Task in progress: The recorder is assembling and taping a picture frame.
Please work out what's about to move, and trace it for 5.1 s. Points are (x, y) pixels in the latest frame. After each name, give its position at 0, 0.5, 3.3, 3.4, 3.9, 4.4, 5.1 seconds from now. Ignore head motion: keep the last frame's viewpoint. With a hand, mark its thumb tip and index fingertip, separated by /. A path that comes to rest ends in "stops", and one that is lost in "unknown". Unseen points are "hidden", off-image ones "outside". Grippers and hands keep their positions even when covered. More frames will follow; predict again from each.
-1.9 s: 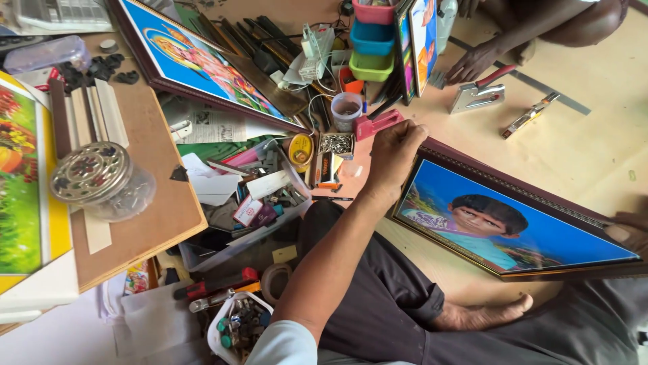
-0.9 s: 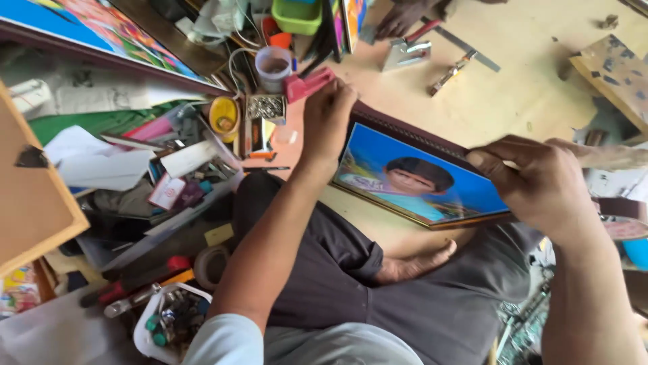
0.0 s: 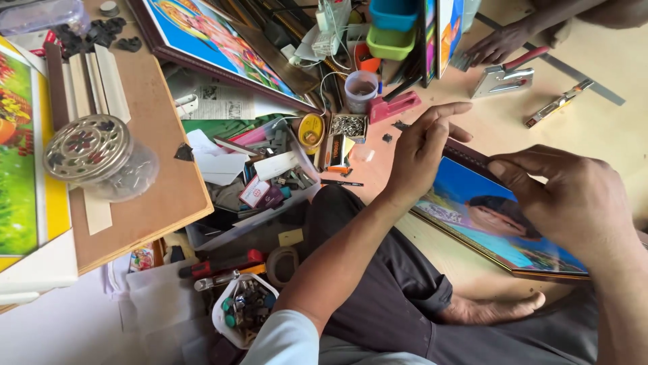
maroon-framed portrait with blue background: (496, 213) (493, 223) (421, 154) (419, 157) (458, 195) (534, 232) (531, 234)
left hand: (444, 121)/(465, 108) (432, 119)/(458, 105) (419, 102)/(425, 113) (407, 108)/(414, 117) (419, 100)/(424, 119) (612, 236)/(619, 219) outside
right hand: (498, 172)/(501, 162) (452, 150)/(447, 136) outside outside outside outside outside

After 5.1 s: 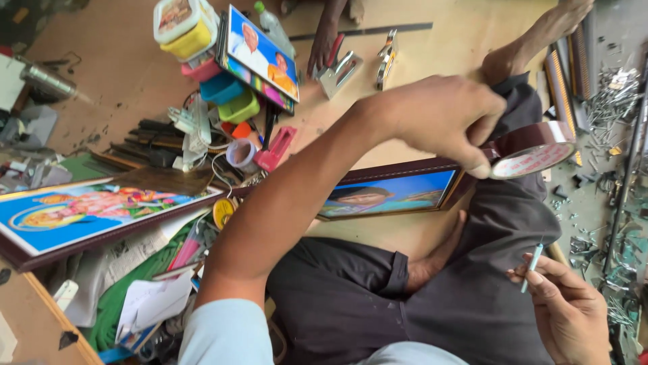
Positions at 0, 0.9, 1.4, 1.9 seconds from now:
maroon-framed portrait with blue background: (367, 193) (369, 206) (389, 206) (392, 208)
maroon tape roll: (530, 150) (526, 157) (548, 163) (550, 138)
light blue craft knife: (532, 268) (492, 229) (489, 208) (504, 206)
left hand: (478, 171)/(466, 135) (499, 166)/(507, 156) (519, 181)/(516, 170) (530, 158)/(524, 150)
right hand: (533, 280)/(526, 263) (498, 245)/(488, 237) (491, 228)/(488, 217) (500, 222)/(498, 212)

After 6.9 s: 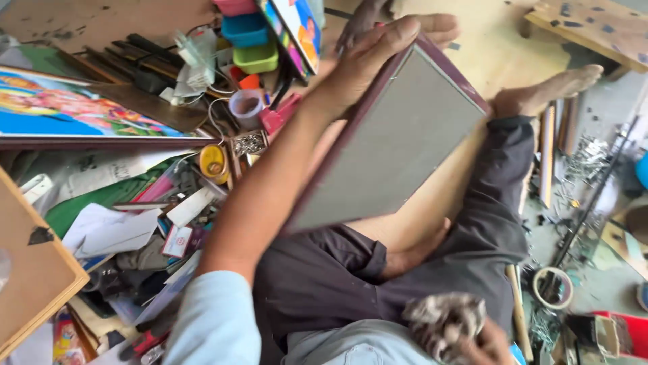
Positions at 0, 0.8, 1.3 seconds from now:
maroon-framed portrait with blue background: (390, 142) (389, 157) (392, 183)
patterned gray-brown rag: (446, 321) (502, 179) (530, 212)
left hand: (403, 27)/(435, 25) (328, 112)/(310, 121) (314, 156)/(310, 141)
right hand: (462, 328)/(456, 306) (494, 179)/(507, 170) (537, 212)/(543, 197)

